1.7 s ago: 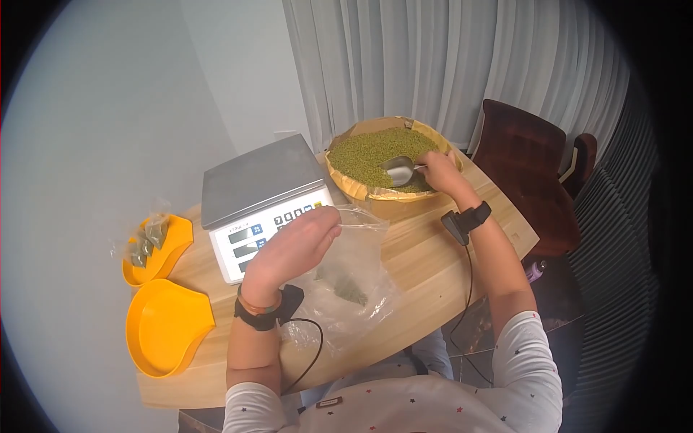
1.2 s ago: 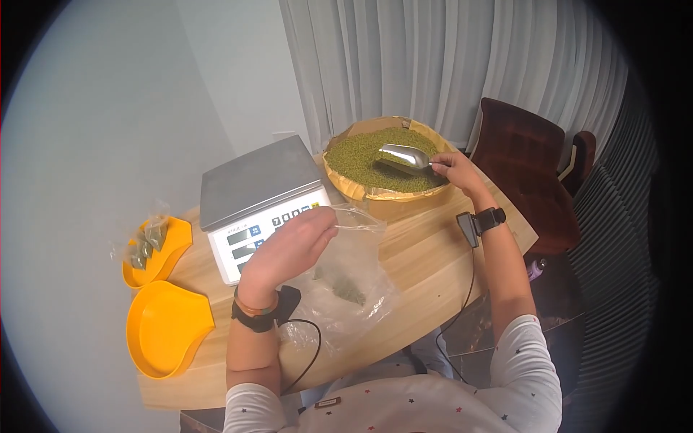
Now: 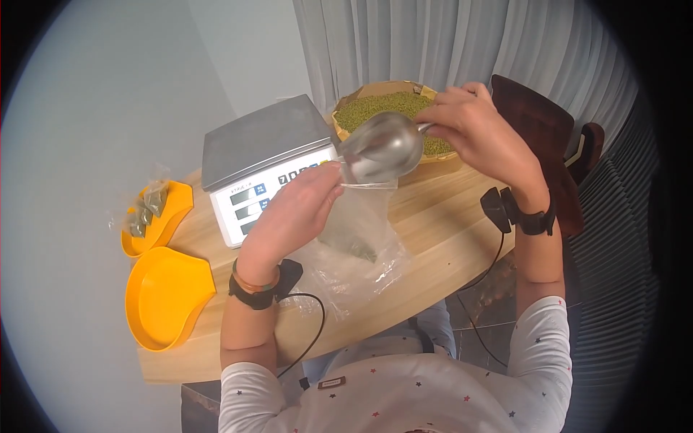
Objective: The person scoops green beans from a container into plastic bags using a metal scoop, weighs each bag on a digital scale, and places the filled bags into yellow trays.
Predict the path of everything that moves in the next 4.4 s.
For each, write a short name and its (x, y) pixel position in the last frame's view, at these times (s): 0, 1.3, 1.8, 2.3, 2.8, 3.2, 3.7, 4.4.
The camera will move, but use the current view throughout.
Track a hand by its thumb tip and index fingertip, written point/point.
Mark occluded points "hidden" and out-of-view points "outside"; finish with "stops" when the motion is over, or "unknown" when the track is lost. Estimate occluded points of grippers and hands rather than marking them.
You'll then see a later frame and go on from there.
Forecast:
metal scoop: (386, 146) (414, 127) (398, 136) (389, 135) (407, 128) (405, 132) (407, 123) (385, 156)
right hand: (435, 129)/(424, 121) (440, 135)/(436, 132) (438, 130)/(430, 124) (433, 124)/(426, 116) (435, 124)/(426, 121) (429, 135)/(427, 132) (435, 132)/(432, 129) (426, 142)/(416, 133)

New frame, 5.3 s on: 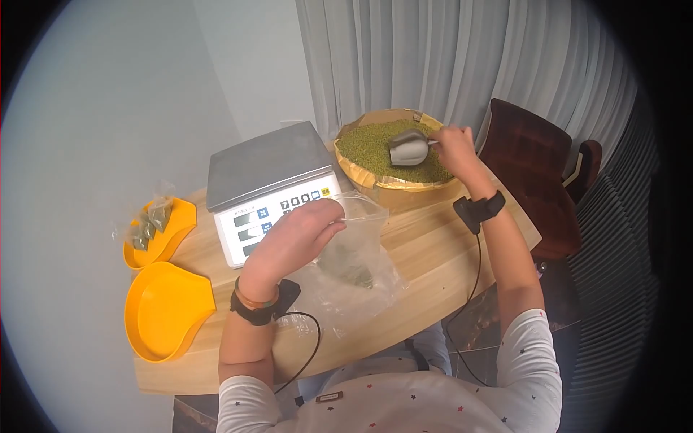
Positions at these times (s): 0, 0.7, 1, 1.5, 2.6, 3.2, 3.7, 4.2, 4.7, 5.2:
metal scoop: (409, 149) (407, 154) (408, 150) (398, 162) (409, 153) (407, 151) (403, 150) (372, 194) (414, 141) (421, 166)
clear plastic zip bag: (352, 241) (352, 241) (352, 241) (352, 242) (351, 243) (352, 242) (351, 243) (349, 252) (353, 243) (307, 170)
left hand: (341, 228)/(339, 215) (341, 229)/(340, 217) (341, 230)/(341, 217) (342, 229)/(341, 219) (343, 229)/(339, 222) (345, 230)/(341, 225) (343, 229)/(340, 224) (343, 230)/(339, 225) (348, 225)/(345, 218) (285, 120)/(282, 124)
right hand: (437, 145)/(429, 140) (433, 161)/(430, 156) (436, 162)/(432, 157) (434, 162)/(428, 156) (435, 149)/(428, 146) (429, 160)/(427, 156) (434, 157)/(429, 152) (409, 179)/(401, 171) (448, 138)/(439, 132) (438, 170)/(429, 163)

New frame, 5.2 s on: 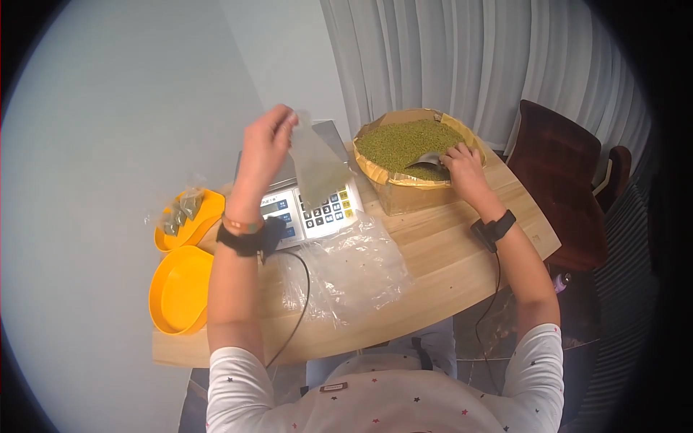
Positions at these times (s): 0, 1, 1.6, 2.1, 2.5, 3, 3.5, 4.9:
clear plastic zip bag: (316, 165) (273, 151) (266, 145) (266, 145) (266, 145) (267, 146) (225, 151) (188, 202)
clear plastic zip bag: hidden (351, 266) (342, 262) (340, 203) (357, 156) (375, 169) (379, 180) (378, 187)
left hand: (295, 120)/(293, 123) (261, 146)/(255, 120) (313, 241)/(299, 239) (312, 208)/(300, 212) (300, 165)/(289, 163) (268, 137)/(252, 152) (223, 141)/(227, 149) (186, 197)/(185, 203)
right hand: (451, 168)/(443, 162) (365, 232)/(363, 227) (348, 224)/(348, 220) (357, 187)/(358, 183) (378, 149)/(377, 152) (391, 152)/(399, 157) (391, 158)/(397, 161) (384, 166)/(388, 166)

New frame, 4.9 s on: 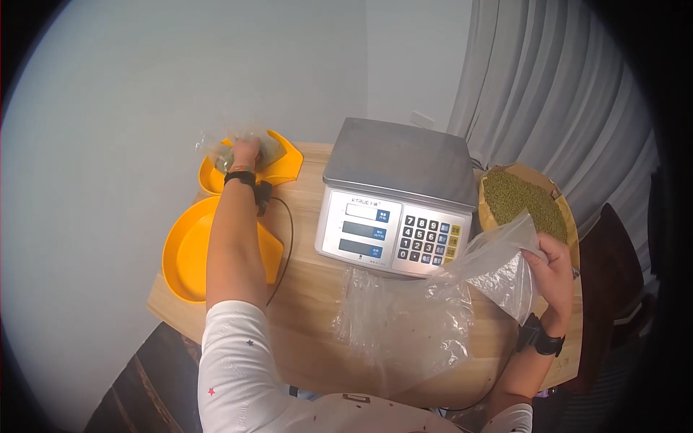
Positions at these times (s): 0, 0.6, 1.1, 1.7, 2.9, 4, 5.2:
metal scoop: (565, 279) (565, 279) (565, 279) (565, 279) (540, 256) (541, 239) (533, 301)
clear plastic zip bag: (500, 265) (503, 232) (521, 243) (500, 217) (494, 319) (469, 313) (461, 323)
left hand: (256, 137)/(252, 141) (320, 98)/(315, 78) (495, 203)/(490, 200) (462, 189)/(455, 188) (481, 299)/(483, 292) (472, 280)/(470, 271) (477, 287)/(474, 277)
right hand: (523, 252)/(524, 253) (531, 239)/(525, 233) (534, 244)/(530, 242) (492, 311)/(494, 294) (550, 262)/(547, 259) (552, 255)/(552, 256) (556, 292)/(560, 274)

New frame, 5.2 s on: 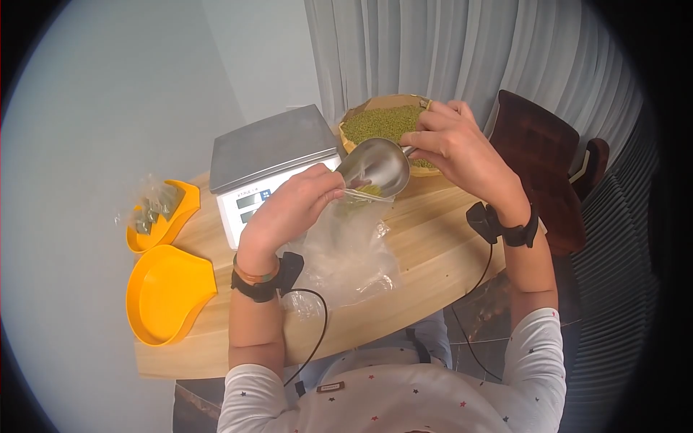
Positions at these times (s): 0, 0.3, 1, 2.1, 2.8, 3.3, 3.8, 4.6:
metal scoop: (377, 168) (407, 127) (415, 146) (377, 165) (406, 127) (404, 148) (415, 131) (375, 167)
right hand: (417, 156)/(407, 140) (445, 126)/(440, 117) (434, 151)/(435, 144) (421, 159)/(415, 145) (443, 131)/(437, 120) (427, 150)/(421, 142) (440, 145)/(439, 140) (419, 159)/(412, 146)

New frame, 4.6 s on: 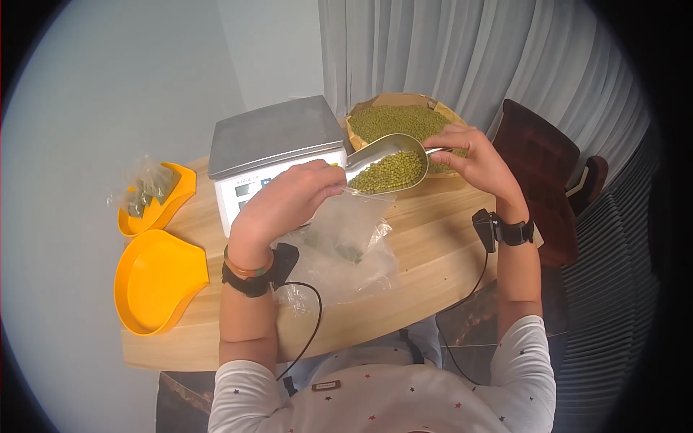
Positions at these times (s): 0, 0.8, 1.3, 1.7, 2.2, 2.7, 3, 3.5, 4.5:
metal scoop: (389, 163) (427, 126) (415, 148) (418, 133) (407, 140) (374, 180) (381, 172) (413, 132) (415, 130)
right hand: (432, 160)/(425, 147) (458, 130)/(453, 122) (435, 153)/(433, 145) (443, 148)/(441, 141) (442, 147)/(437, 139) (418, 172)/(409, 157) (429, 163)/(420, 149) (443, 135)/(437, 126) (442, 145)/(441, 138)

